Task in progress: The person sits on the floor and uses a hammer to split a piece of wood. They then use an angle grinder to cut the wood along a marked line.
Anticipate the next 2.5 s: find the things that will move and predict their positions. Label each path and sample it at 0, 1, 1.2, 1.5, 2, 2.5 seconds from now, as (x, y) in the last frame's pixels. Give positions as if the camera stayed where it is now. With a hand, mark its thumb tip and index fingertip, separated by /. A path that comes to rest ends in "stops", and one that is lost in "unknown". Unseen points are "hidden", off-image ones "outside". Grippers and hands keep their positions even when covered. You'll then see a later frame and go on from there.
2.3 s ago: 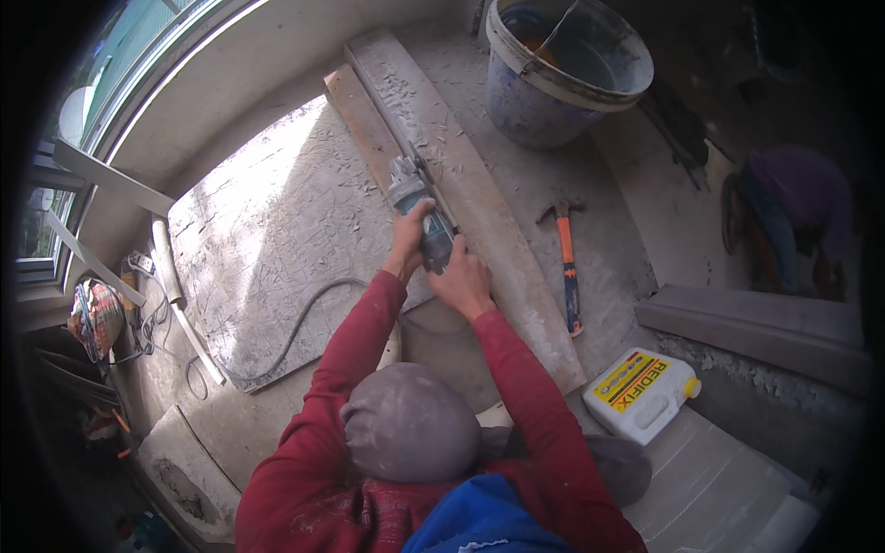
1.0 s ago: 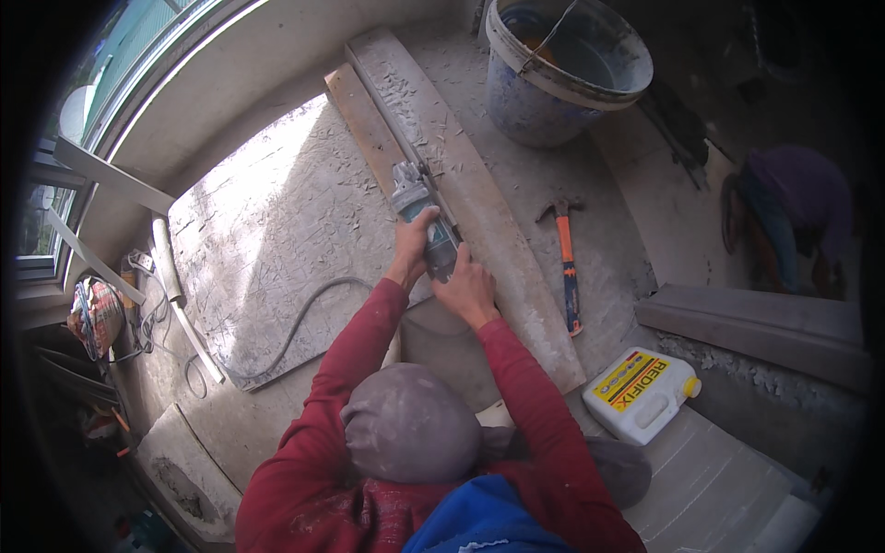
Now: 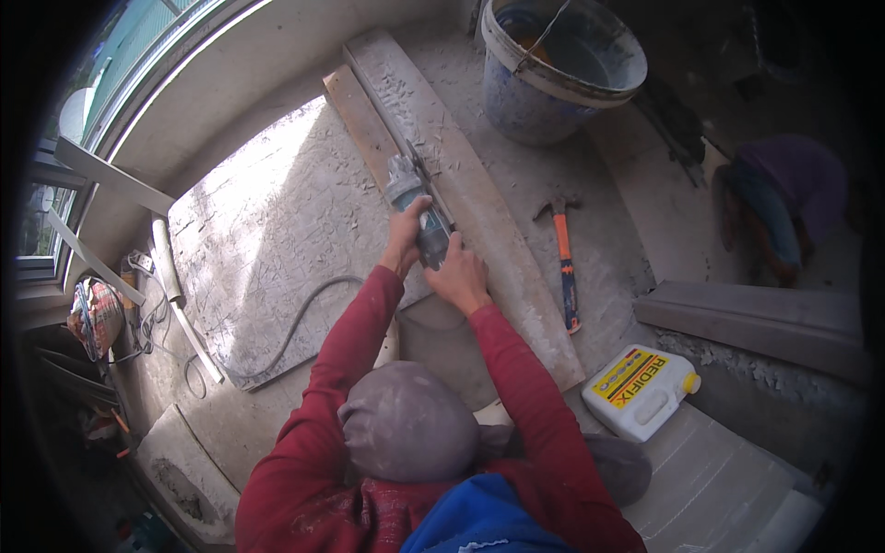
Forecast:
teal and silver angle grinder: (418, 209) (422, 219) (420, 215) (420, 215) (426, 224) (426, 225)
left hand: (425, 199)/(429, 202) (430, 210)/(435, 213) (429, 208)/(432, 210) (429, 207)/(432, 209) (436, 216)/(436, 215) (433, 214)/(435, 216)
right hand: (431, 268)/(454, 241) (438, 279)/(460, 252) (436, 276)/(458, 249) (435, 275)/(458, 249) (440, 284)/(463, 257) (440, 283)/(463, 256)

